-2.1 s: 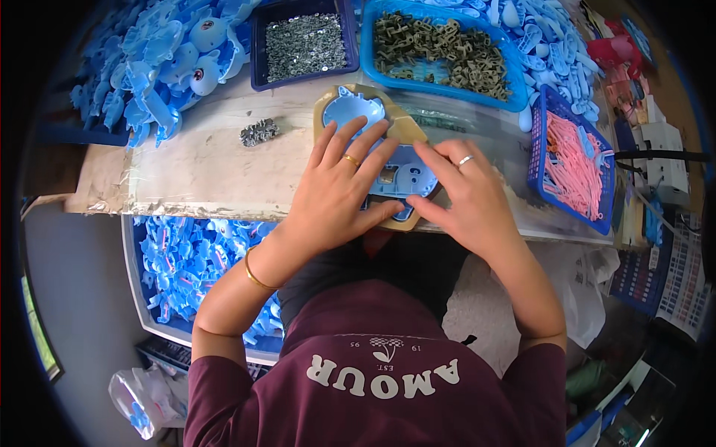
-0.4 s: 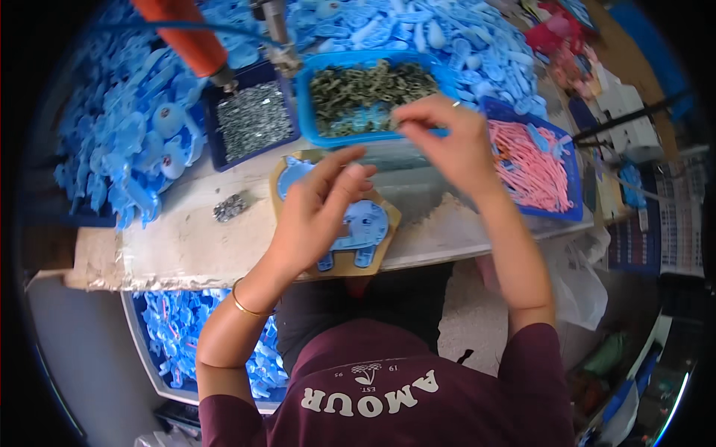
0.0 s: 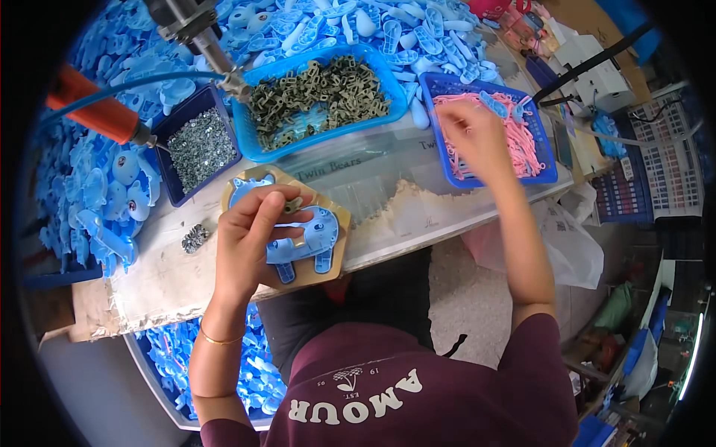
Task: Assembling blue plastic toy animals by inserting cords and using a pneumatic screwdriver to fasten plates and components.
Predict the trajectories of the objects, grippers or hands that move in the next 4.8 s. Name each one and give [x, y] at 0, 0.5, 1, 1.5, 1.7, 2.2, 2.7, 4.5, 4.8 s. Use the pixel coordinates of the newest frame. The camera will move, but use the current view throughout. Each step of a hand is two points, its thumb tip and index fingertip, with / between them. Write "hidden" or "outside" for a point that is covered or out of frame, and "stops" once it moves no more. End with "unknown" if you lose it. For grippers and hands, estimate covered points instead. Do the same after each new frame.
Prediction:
orange electric screwdriver: [95, 106] [95, 106] [95, 106] [95, 106] [95, 106] [95, 106] [95, 106] [95, 106] [135, 97]
pink plastic lever: hidden hidden [362, 173] [314, 205] [311, 215] [309, 250] [286, 234] stops
small olive plastic clip: [293, 206] [294, 219] [294, 214] [286, 220] [288, 228] [279, 238] [272, 236] [269, 246] [269, 246]
left hand: [277, 193]/[296, 192] [280, 205]/[299, 205] [284, 195]/[294, 202] [279, 203]/[289, 214] [282, 209]/[291, 217] [274, 216]/[282, 226] [267, 215]/[282, 225] [263, 243]/[255, 223] [222, 162]/[210, 162]
right hand: [442, 120]/[435, 110] [468, 122]/[466, 114] [383, 183]/[376, 179] [329, 213]/[326, 202] [332, 216]/[331, 209] [307, 235]/[290, 218] [297, 231]/[287, 219] [202, 173]/[201, 138] [107, 126]/[112, 81]

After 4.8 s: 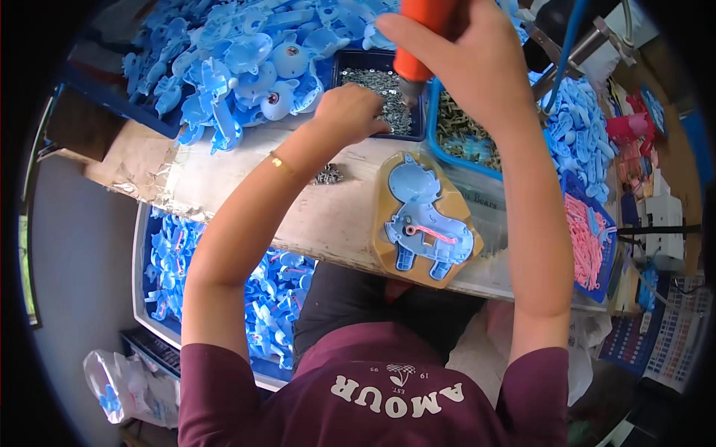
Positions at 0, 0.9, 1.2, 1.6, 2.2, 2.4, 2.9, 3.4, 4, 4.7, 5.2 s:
blue toy animal body shell: [423, 217] [423, 217] [423, 217] [438, 235] [441, 235] [443, 235] [425, 220] [425, 220] [439, 231] [427, 227] [426, 227]
orange electric screwdriver: [425, 25] [538, 104] [533, 122] [548, 161] [548, 166] [567, 175] [580, 181] [586, 189] [550, 164] [349, 11] [349, 11]
metal pneumatic tool with blue hose: [571, 50] [571, 50] [571, 50] [571, 50] [571, 50] [571, 50] [571, 50] [571, 50] [571, 50] [571, 50] [546, 130]
left hand: [381, 127]/[369, 118] [436, 215]/[430, 204] [442, 230]/[433, 219] [435, 263]/[444, 237] [435, 260]/[440, 240] [447, 261]/[451, 238] [458, 254]/[458, 242] [459, 266]/[464, 249] [436, 259]/[440, 232] [406, 263]/[417, 236] [413, 268]/[429, 238]
right hand: [390, 17]/outside [463, 138]/[460, 104] [467, 160]/[461, 120] [483, 195]/[484, 163] [484, 199]/[490, 166] [498, 204]/[497, 193] [510, 216]/[507, 163] [515, 221]/[511, 167] [486, 191]/[490, 167] [588, 57]/outside [572, 44]/outside

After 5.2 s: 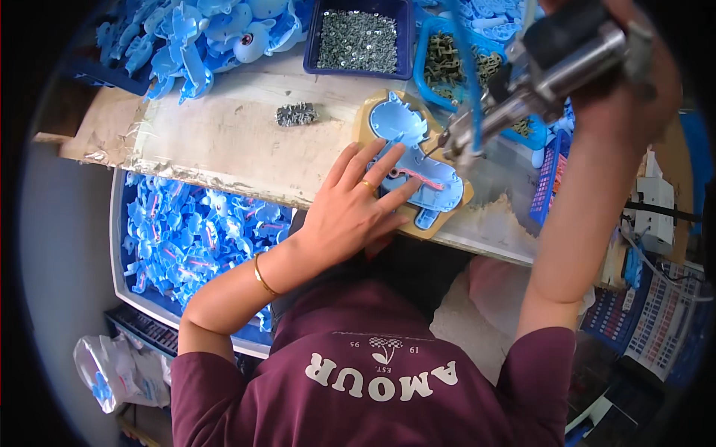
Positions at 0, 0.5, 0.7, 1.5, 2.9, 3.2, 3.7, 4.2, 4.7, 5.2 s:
blue toy animal body shell: hidden hidden hidden hidden hidden hidden [190, 61] [174, 61] [365, 110] [412, 163]
metal pneumatic tool with blue hose: [554, 69] [496, 116] [507, 97] [513, 52] stops
blue toy leg piece: hidden hidden hidden hidden [586, 131] [436, 198] [433, 205] [428, 207] [427, 219] [427, 219]
left hand: [397, 216]/[416, 182] [399, 216]/[413, 182] [395, 212]/[410, 180] [185, 265]/[173, 227] [377, 231]/[405, 209] [377, 224]/[398, 200] [340, 169]/[356, 144] [178, 44]/[166, 41] [281, 140]/[275, 85] [376, 175]/[377, 126]

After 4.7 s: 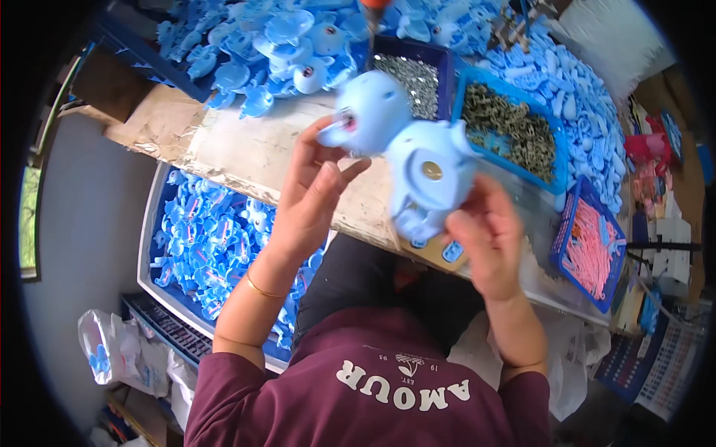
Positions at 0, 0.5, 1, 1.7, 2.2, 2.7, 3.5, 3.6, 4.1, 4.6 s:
blue toy animal body shell: [408, 151] [442, 200] [446, 207] [443, 204] [443, 205] [438, 198] stops
small olive plastic clip: hidden hidden hidden hidden hidden [498, 223] [469, 220] [463, 216] [466, 229] [468, 217]
left hand: [336, 168]/[333, 120] [411, 208]/[415, 166] [445, 237]/[460, 197] [444, 241]/[462, 203] [446, 243]/[461, 205] [488, 243]/[503, 210] [463, 228]/[462, 219] [460, 222]/[458, 217] [458, 219]/[455, 219] [461, 201]/[457, 205]
right hand: [449, 222]/[449, 173] [458, 251]/[453, 220] [469, 250]/[479, 211] [493, 192]/[493, 172] [503, 124]/[503, 116] [496, 231]/[493, 228] [571, 224]/[572, 216] [575, 228]/[577, 224] [570, 231]/[573, 226] [540, 242]/[546, 217]

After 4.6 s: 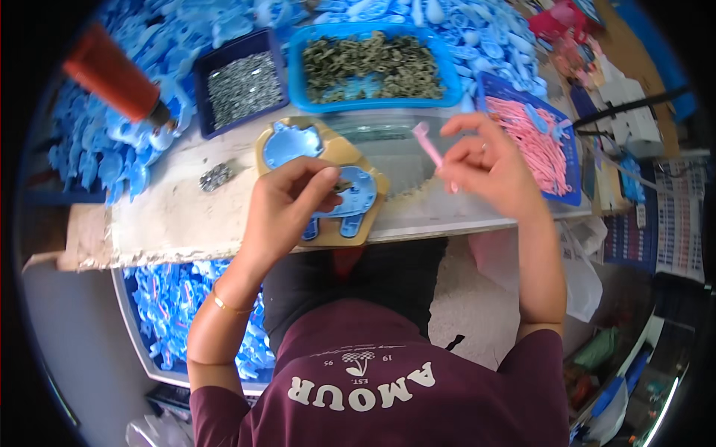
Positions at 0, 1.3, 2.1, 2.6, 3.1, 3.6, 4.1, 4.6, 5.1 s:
blue toy animal body shell: [324, 177] [324, 177] [312, 182] [306, 181] [282, 191] [282, 191] [282, 191] [282, 191] [306, 194]
orange electric screwdriver: [112, 76] [112, 76] hidden hidden [159, 69] [273, 21] [312, 23] [390, 25] [422, 44]
pink plastic lever: [433, 152] [324, 196] [324, 194] [324, 188] [294, 199] stops
small olive plastic clip: [342, 184] [314, 197] hidden hidden [297, 198] stops
left hand: [329, 172]/[334, 176] [279, 169]/[288, 166] [308, 224]/[309, 200] [307, 221]/[307, 195] [221, 143]/[219, 144] [258, 104]/[252, 97] [297, 148]/[287, 140] [341, 186]/[332, 175] [348, 209]/[339, 183]
right hand: [448, 168]/[443, 138] [332, 199]/[335, 189] [349, 195]/[353, 190] [353, 191]/[356, 185] unknown

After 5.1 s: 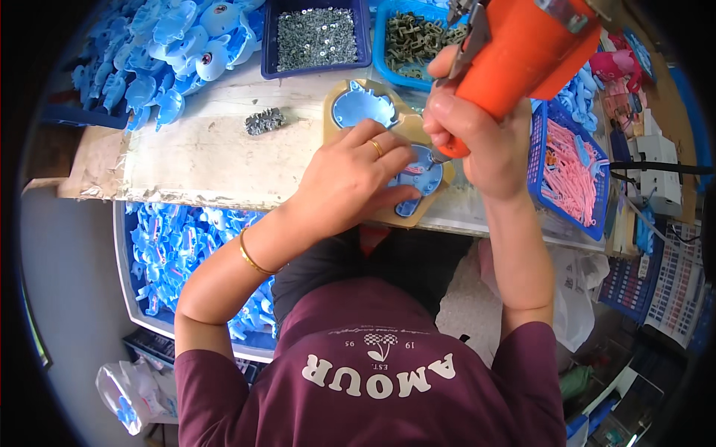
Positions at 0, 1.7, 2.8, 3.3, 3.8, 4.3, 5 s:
blue toy animal body shell: [397, 162] [380, 156] [298, 227] hidden hidden hidden hidden
orange electric screwdriver: [526, 56] hidden outside outside outside outside hidden
metal pneumatic tool with blue hose: hidden [480, 12] [505, 4] stops
pink plastic lever: [412, 171] [412, 171] [299, 245] hidden hidden hidden hidden
blue toy leg piece: [407, 207] [407, 207] [302, 299] hidden hidden hidden hidden
blue toy leg piece: hidden hidden hidden hidden [442, 175] [389, 188] [363, 180]
left hand: [408, 189]/[408, 160] [378, 201]/[388, 165] [248, 279]/[243, 265] [263, 245]/[269, 200] [411, 218]/[435, 195] [379, 224]/[387, 206] [351, 204]/[354, 184]

